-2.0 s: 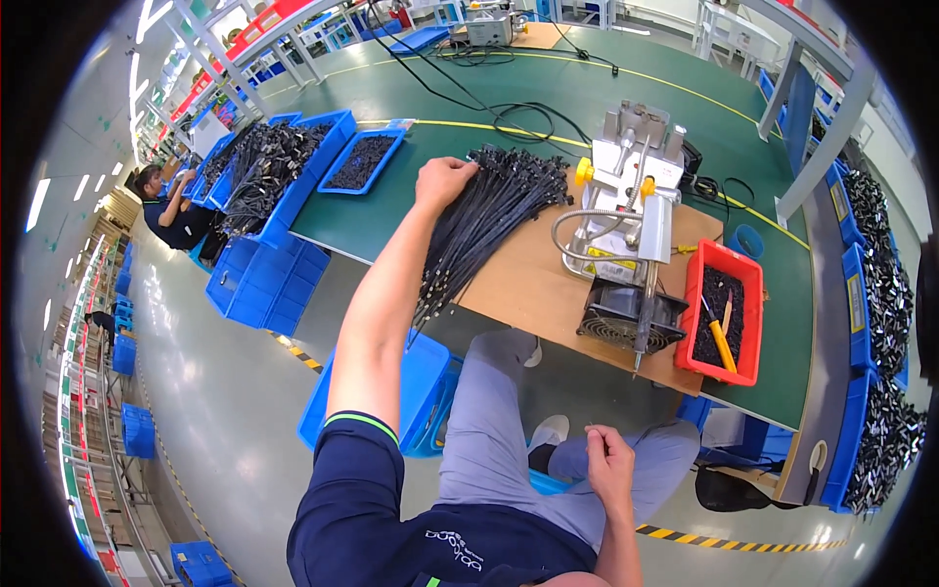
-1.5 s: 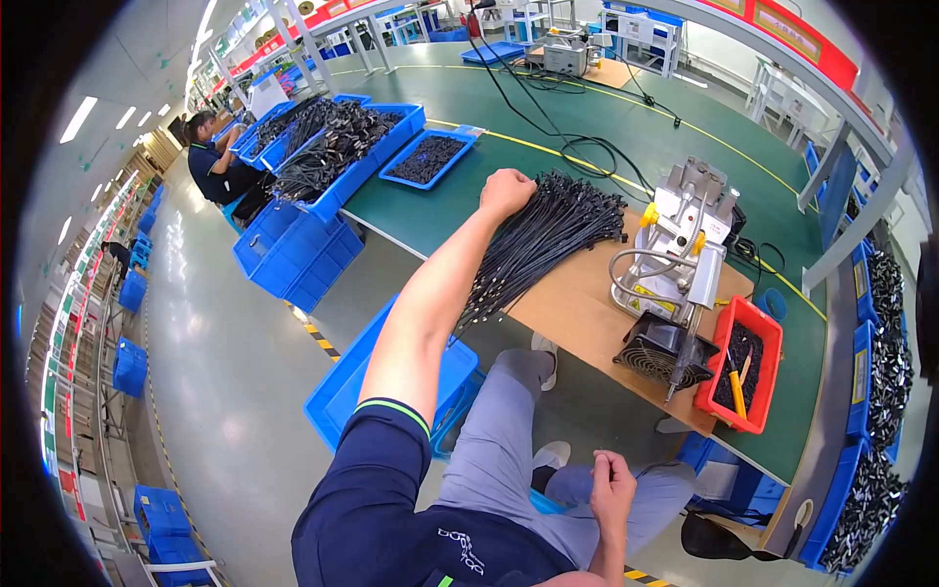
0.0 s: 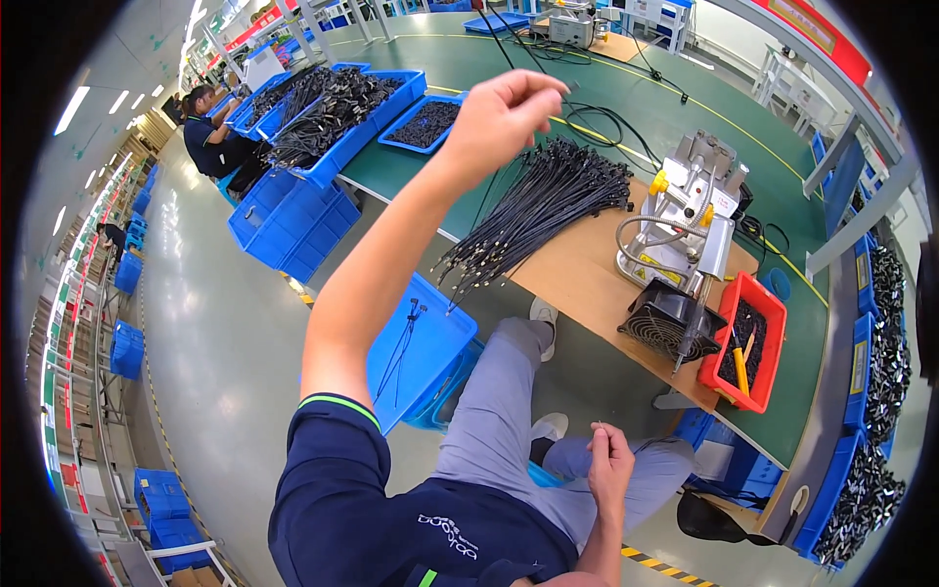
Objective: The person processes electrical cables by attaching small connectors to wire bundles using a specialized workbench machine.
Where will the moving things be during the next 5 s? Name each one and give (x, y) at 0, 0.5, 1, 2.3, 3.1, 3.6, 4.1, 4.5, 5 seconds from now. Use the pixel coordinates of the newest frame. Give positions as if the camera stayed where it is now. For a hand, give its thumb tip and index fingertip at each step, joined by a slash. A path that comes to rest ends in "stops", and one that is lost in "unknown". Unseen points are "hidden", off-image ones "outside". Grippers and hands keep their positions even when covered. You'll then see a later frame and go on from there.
thin black cable with connector: (506, 151) (590, 432) (600, 431) (588, 422) (563, 407) (565, 408) (617, 413) (628, 417) (621, 410)
left hand: (560, 108)/(563, 104) (595, 431)/(604, 431) (595, 431)/(605, 427) (588, 424)/(588, 415) (553, 409)/(552, 402) (562, 413)/(562, 404) (628, 426)/(629, 415) (637, 428)/(635, 421) (639, 422)/(636, 417)
right hand: (596, 433)/(590, 429) (610, 447)/(627, 421) (609, 447)/(618, 434) (609, 435)/(613, 425) (590, 422)/(593, 412) (591, 423)/(596, 411) (637, 429)/(647, 419) (644, 435)/(657, 424) (639, 433)/(655, 415)

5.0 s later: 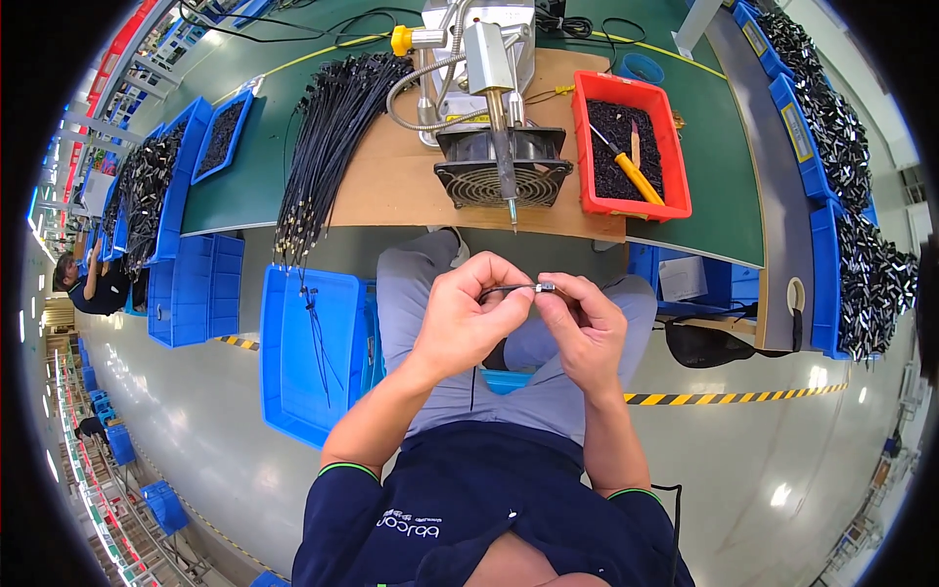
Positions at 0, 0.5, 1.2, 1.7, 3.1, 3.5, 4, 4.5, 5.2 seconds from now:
thin black cable with connector: (496, 291) (489, 277) (484, 261) (481, 245) (480, 241) (479, 250) (478, 281) (415, 323) (319, 346)
short piece of silver solder wire: (549, 279) (534, 281) (530, 262) (527, 245) (525, 246) (525, 257) (544, 276) (486, 294) (567, 295)
left hand: (524, 293)/(519, 289) (505, 281)/(502, 277) (501, 264)/(497, 258) (501, 248)/(491, 243) unknown
right hand: (536, 303)/(543, 274) (539, 294)/(550, 291) (528, 277)/(542, 274) (529, 262)/(543, 258) (523, 262)/(538, 258) (525, 271)/(537, 267) (536, 288)/(534, 269) (485, 311)/(482, 305) (565, 308)/(555, 310)

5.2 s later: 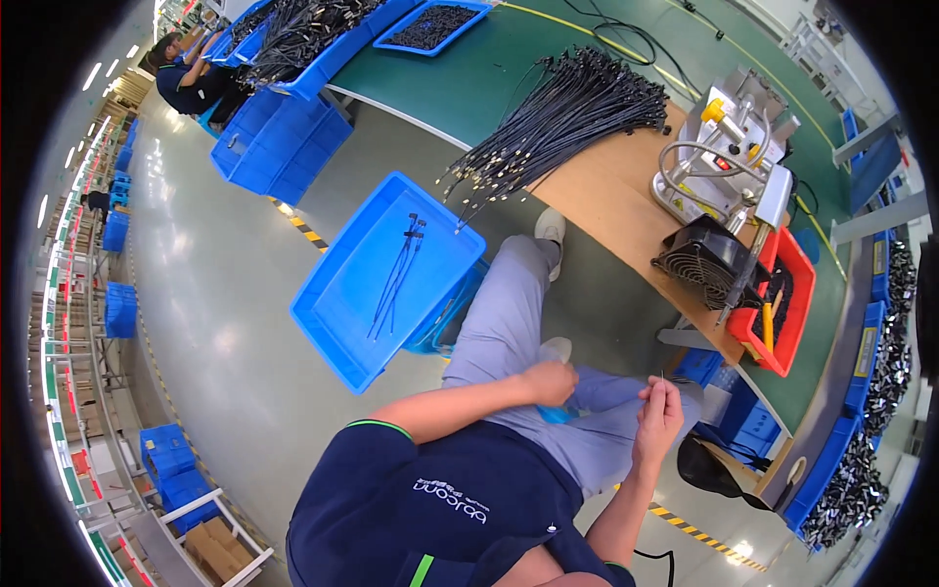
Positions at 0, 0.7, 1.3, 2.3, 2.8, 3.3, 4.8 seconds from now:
thin black cable with connector: hidden hidden hidden (512, 100) (501, 98) (658, 356) (653, 353)
short piece of silver solder wire: (662, 376) hidden hidden hidden hidden (698, 365) hidden
left hand: (562, 392)/(562, 387) (555, 414)/(551, 407) (593, 364)/(593, 363) (531, 62)/(520, 60) (583, 49)/(578, 49) (662, 367)/(670, 355) (665, 368)/(666, 362)
right hand: (655, 386)/(644, 382) (675, 407)/(663, 408) (688, 430)/(680, 424) (698, 402)/(690, 397) (685, 401)/(677, 393) (683, 386)/(698, 369) (698, 393)/(705, 376)

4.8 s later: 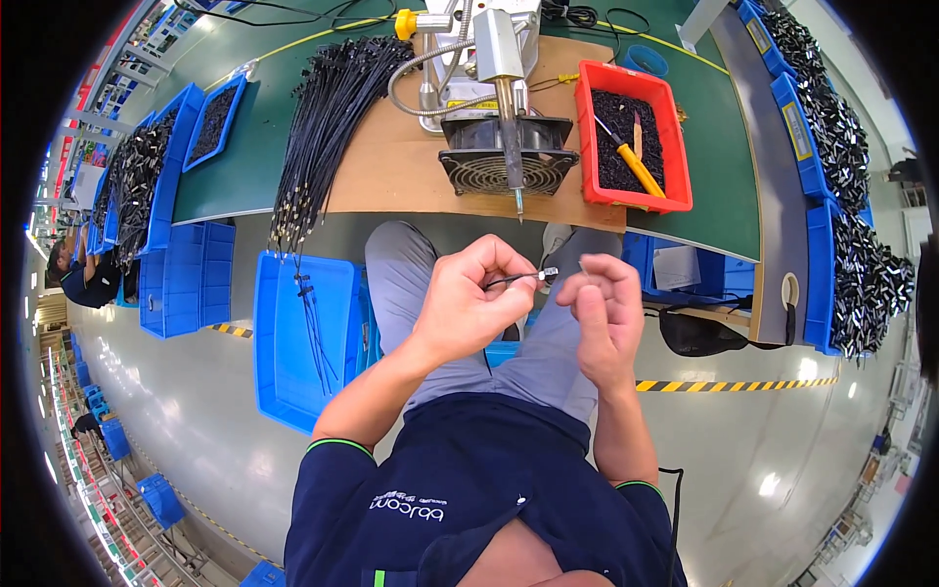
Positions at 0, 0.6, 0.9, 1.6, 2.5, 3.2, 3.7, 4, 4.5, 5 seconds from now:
thin black cable with connector: (496, 282) (485, 261) (484, 252) (480, 227) (479, 225) (479, 240) (469, 290) (362, 305) (295, 332) hidden
short piece of silver solder wire: hidden (532, 265) (529, 257) (528, 235) (527, 236) (538, 245) (512, 276) (496, 279) (494, 274) hidden
left hand: (520, 287)/(517, 281) (506, 268)/(499, 260) (506, 258)/(497, 251) (502, 234)/(491, 228) (504, 232)/(491, 228) (497, 247)/(492, 245) (480, 299)/(473, 294) (377, 300)/(372, 295) (244, 264)/(241, 257) (293, 105)/(291, 108)
right hand: (574, 290)/(574, 268) (533, 283)/(541, 278) (531, 272)/(539, 267) (531, 251)/(536, 248) (529, 254)/(537, 251) (538, 262)/(546, 256) (513, 290)/(516, 280) (498, 294)/(499, 283) (499, 286)/(493, 284) (520, 292)/(514, 295)

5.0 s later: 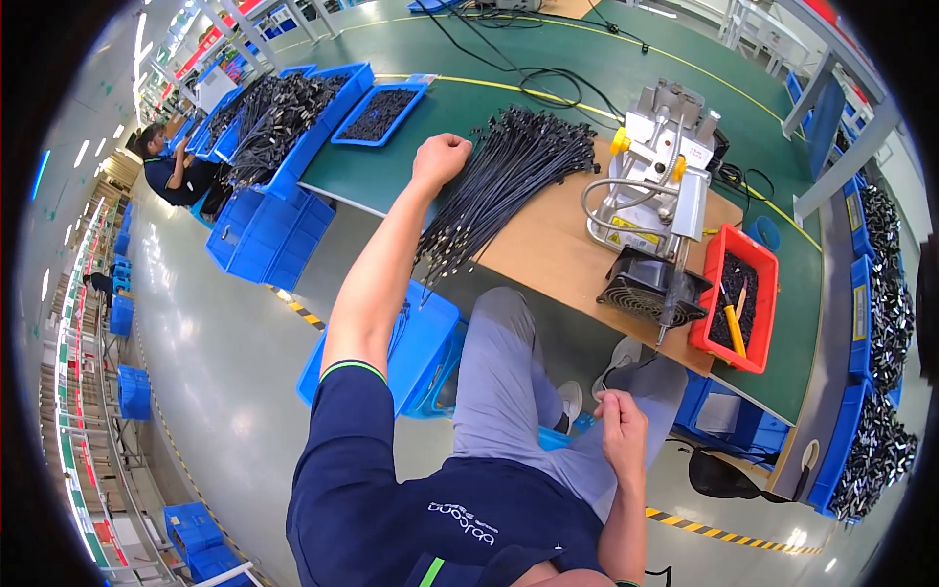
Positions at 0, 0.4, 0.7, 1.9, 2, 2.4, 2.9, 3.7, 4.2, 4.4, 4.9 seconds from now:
thin black cable with connector: hidden (452, 175) (444, 161) (593, 391) (594, 391) (598, 390) (598, 386) (613, 369) (629, 350) stops
short piece of silver solder wire: hidden hidden hidden (639, 388) (638, 388) (640, 387) (638, 385) (635, 383) (646, 363) stops
left hand: (466, 145)/(460, 146) (466, 135)/(458, 146) (449, 128)/(449, 135) (604, 403)/(606, 390) (605, 402)/(605, 391) (606, 400)/(602, 393) (603, 394)/(602, 389) (616, 376)/(612, 370) (630, 361)/(620, 349) stops
right hand: (605, 398)/(597, 398) (605, 401)/(597, 401) (606, 399)/(596, 393) (619, 409)/(630, 394) (619, 408)/(627, 392) (621, 404)/(630, 389) (636, 406)/(650, 389) (632, 396)/(640, 394) (642, 378)/(650, 377) stops

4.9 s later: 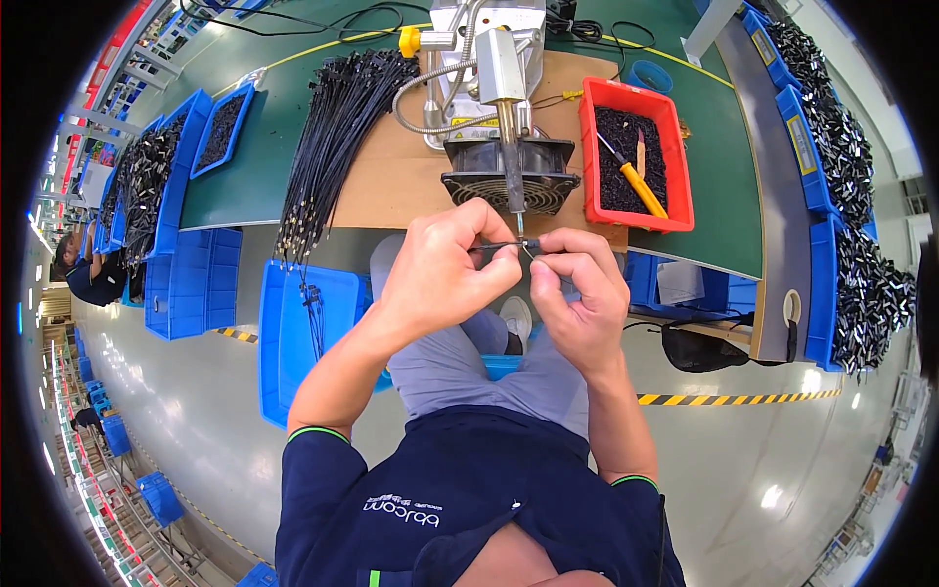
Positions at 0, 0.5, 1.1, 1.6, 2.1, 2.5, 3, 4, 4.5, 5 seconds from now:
thin black cable with connector: (487, 247) (487, 248) (485, 260) (478, 298) (338, 325) (299, 340) hidden hidden hidden hidden
thin black cable with connector: hidden hidden hidden hidden hidden hidden hidden (304, 150) (475, 327) (478, 329)
short piece of silver solder wire: (528, 254) (528, 256) (528, 270) (532, 284) (501, 294) (478, 296) hidden hidden (511, 318) (539, 314)
left hand: (506, 257)/(491, 247) (505, 255)/(494, 248) (501, 265)/(492, 261) (500, 303)/(496, 299) (354, 314)/(351, 312) (259, 261)/(259, 257) (318, 104)/(315, 106) (318, 64)/(327, 78) (497, 327)/(504, 310) (496, 329)/(507, 301)
right hand: (531, 270)/(539, 265) (533, 274)/(541, 269) (534, 286)/(542, 283) (519, 307)/(521, 289) (500, 311)/(503, 306) (486, 305)/(479, 305) (517, 305)/(509, 308) (541, 307)/(528, 302) (506, 355)/(512, 329) (536, 331)/(542, 312)

